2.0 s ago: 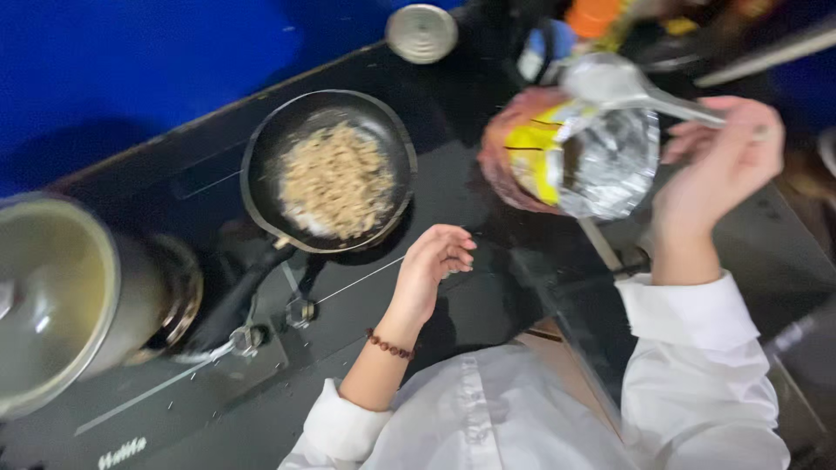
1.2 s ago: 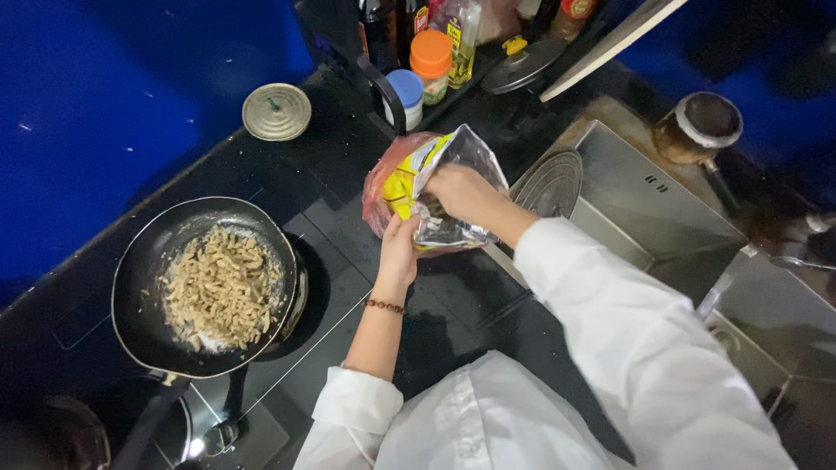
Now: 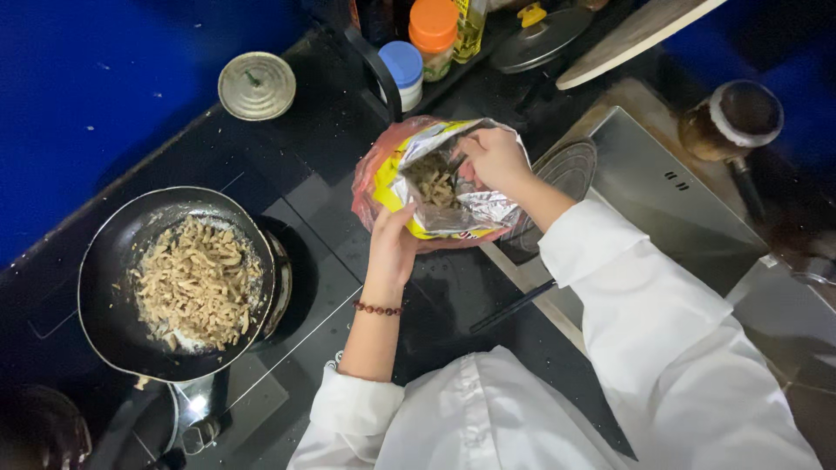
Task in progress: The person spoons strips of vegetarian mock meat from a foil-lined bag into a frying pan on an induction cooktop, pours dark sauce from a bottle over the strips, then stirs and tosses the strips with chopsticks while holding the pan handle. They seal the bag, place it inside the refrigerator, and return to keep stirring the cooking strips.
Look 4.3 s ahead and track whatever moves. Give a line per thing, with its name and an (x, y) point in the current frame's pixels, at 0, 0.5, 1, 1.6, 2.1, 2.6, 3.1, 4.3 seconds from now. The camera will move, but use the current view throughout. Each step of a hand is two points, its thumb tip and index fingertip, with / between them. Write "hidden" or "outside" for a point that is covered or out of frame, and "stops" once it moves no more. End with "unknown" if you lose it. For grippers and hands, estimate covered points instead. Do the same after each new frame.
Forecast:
metal spoon: (457, 164) (473, 162) (497, 153) (508, 138) (367, 126) (180, 224) (181, 254) hidden
left hand: (410, 210)/(412, 188) (406, 205)/(412, 182) (394, 219)/(378, 204) (392, 199)/(411, 172) (272, 225)/(337, 191) (95, 428)/(139, 362) (72, 445)/(112, 384) (440, 257)/(427, 235)
right hand: (462, 142)/(458, 157) (496, 128)/(484, 148) (533, 119)/(515, 140) (562, 92)/(536, 118) (402, 68)/(387, 98) (207, 225)/(190, 222) (197, 252)/(189, 248) (503, 176)/(496, 172)

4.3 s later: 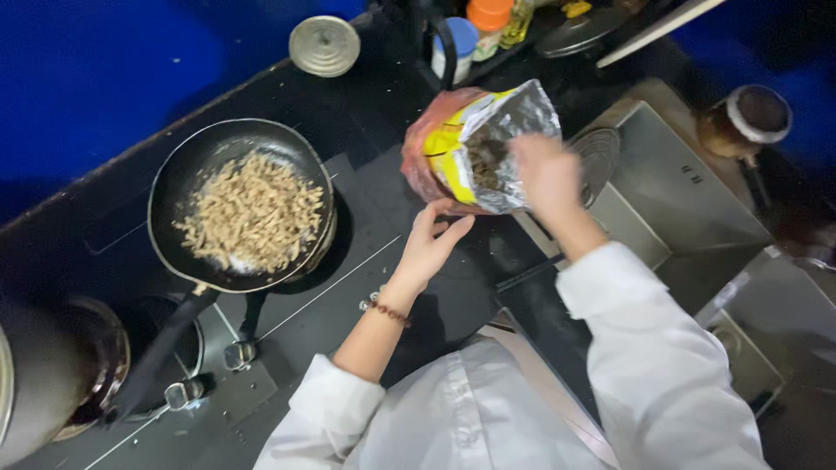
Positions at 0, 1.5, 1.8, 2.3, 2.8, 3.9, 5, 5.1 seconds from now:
metal spoon: hidden (505, 128) (527, 143) (537, 140) (530, 115) (250, 208) (235, 228) (237, 201)
left hand: (467, 220)/(454, 203) (492, 188)/(483, 168) (488, 210)/(480, 196) (478, 199)/(504, 207) (434, 159)/(487, 151) (147, 319)/(177, 295) (163, 318)/(191, 295) (162, 320)/(189, 297)
right hand: (529, 157)/(523, 153) (534, 104)/(517, 120) (562, 116)/(544, 133) (583, 110)/(561, 129) (584, 74)/(557, 98) (284, 219)/(268, 216) (272, 222)/(257, 225) (269, 199)/(255, 201)

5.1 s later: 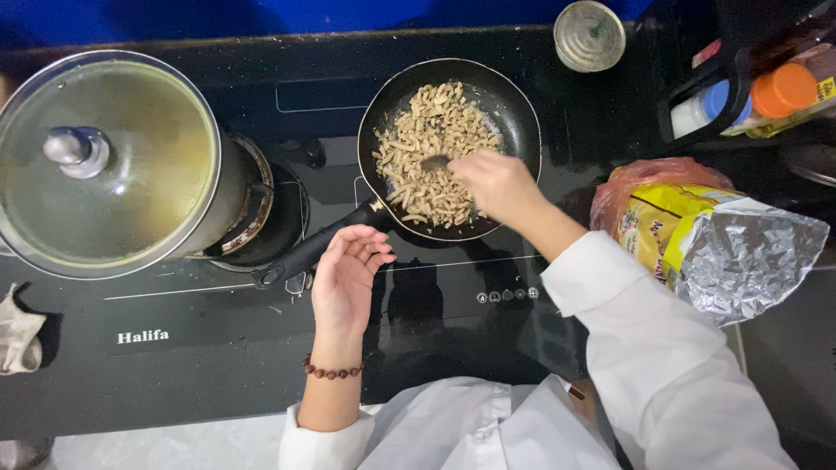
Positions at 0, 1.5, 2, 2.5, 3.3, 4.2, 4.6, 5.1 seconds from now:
metal spoon: (439, 162) (450, 108) (481, 186) (484, 147) (539, 106) (545, 122) (536, 111) (546, 142)
black frying pan: (449, 149) (457, 145) (456, 147) (462, 146) (444, 117) (469, 109) (457, 121) (449, 146)
left hand: (339, 242)/(367, 233) (357, 272)/(328, 261) (357, 273)/(329, 260) (387, 291)/(368, 277) (410, 294)/(408, 283) (418, 302)/(414, 290) (399, 292)/(398, 279) (362, 298)/(362, 286)
right hand: (467, 176)/(456, 171) (469, 126)/(461, 121) (504, 187)/(497, 182) (512, 156)/(505, 149) (584, 112)/(568, 106) (602, 117)/(585, 110) (582, 105)/(569, 100) (604, 138)/(583, 134)

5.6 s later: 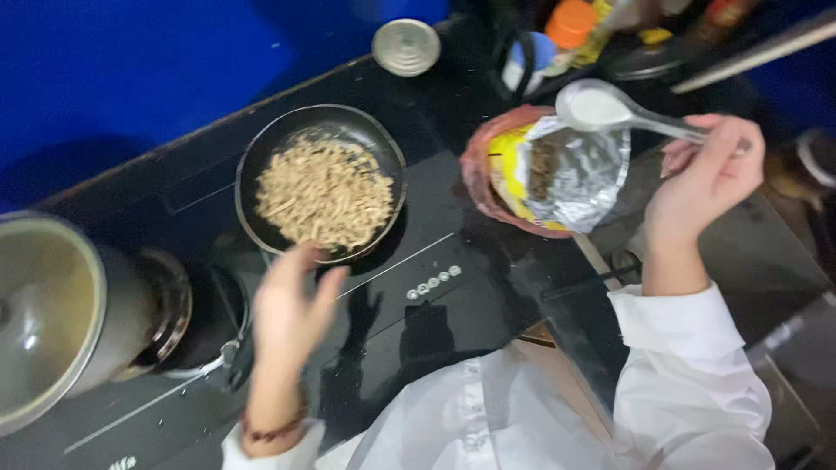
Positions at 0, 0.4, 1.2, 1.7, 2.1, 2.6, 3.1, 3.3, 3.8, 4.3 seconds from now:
metal spoon: (640, 117) (533, 155) (575, 174) (589, 180) (564, 180) (537, 180) (552, 184) (571, 190) (587, 177) (436, 149)
left hand: (343, 282)/(319, 255) (512, 249)/(496, 223) (511, 201)/(510, 184) (509, 208)/(506, 190) (503, 201)/(512, 188) (497, 198)/(503, 178) (493, 198)/(496, 183) (495, 201)/(494, 182) (466, 208)/(451, 181) (258, 266)/(253, 242)
right hand: (709, 122)/(682, 131) (549, 159)/(546, 155) (622, 163)/(604, 170) (642, 166)/(623, 174) (545, 172)/(544, 175) (551, 163)/(538, 169) (594, 176)/(577, 181) (615, 182)/(596, 189) (644, 169)/(620, 177) (479, 126)/(463, 137)

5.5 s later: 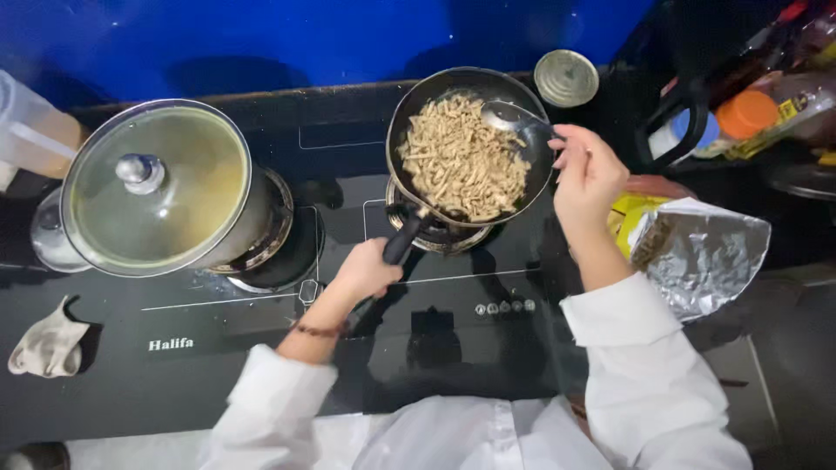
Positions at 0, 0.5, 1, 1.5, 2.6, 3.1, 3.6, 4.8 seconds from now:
metal spoon: (522, 121) (505, 143) (509, 161) (533, 174) (669, 283) hidden hidden hidden
yellow foil-lined bag in red plastic wrap: (686, 248) (686, 248) (686, 248) (686, 248) (686, 248) (686, 248) (623, 255) (654, 255)
black frying pan: (470, 146) (449, 141) (454, 151) (447, 179) (432, 178) stops
left hand: (389, 280)/(384, 273) (373, 277)/(370, 268) (383, 281)/(378, 276) (365, 294)/(360, 286) (552, 364)/(568, 331) (554, 335)/(562, 308) (580, 225)/(569, 188) (620, 286)/(654, 252)
right hand: (580, 142)/(566, 132) (561, 145)/(548, 137) (559, 156)/(545, 149) (584, 182)/(565, 175) (676, 307)/(680, 297) (705, 350)/(736, 335) (652, 319)/(639, 311) (633, 286)/(654, 254)

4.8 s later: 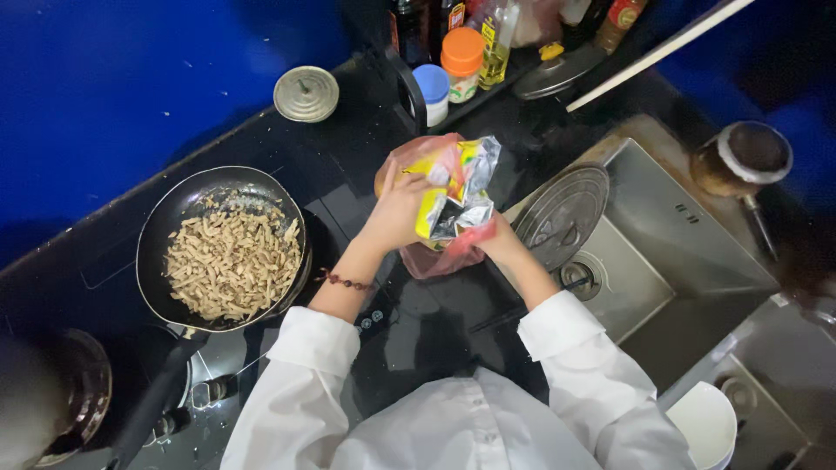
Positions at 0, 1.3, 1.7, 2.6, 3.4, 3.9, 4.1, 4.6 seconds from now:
dark sauce bottle with red label: hidden (412, 30) outside (207, 250) (93, 313) (99, 313) (98, 316) (85, 327)
red bottle cap: hidden outside outside (160, 193) outside outside outside outside
left hand: (435, 241)/(444, 196) (417, 119)/(422, 99) (405, 115)/(401, 73) (247, 277)/(147, 257) (159, 332)/(53, 314) (153, 335)/(51, 319) (150, 338)/(47, 320) (146, 353)/(50, 331)
right hand: (454, 232)/(458, 194) (394, 20)/outside outside (123, 222)/(190, 173) outside outside (4, 298)/outside (2, 227)/outside

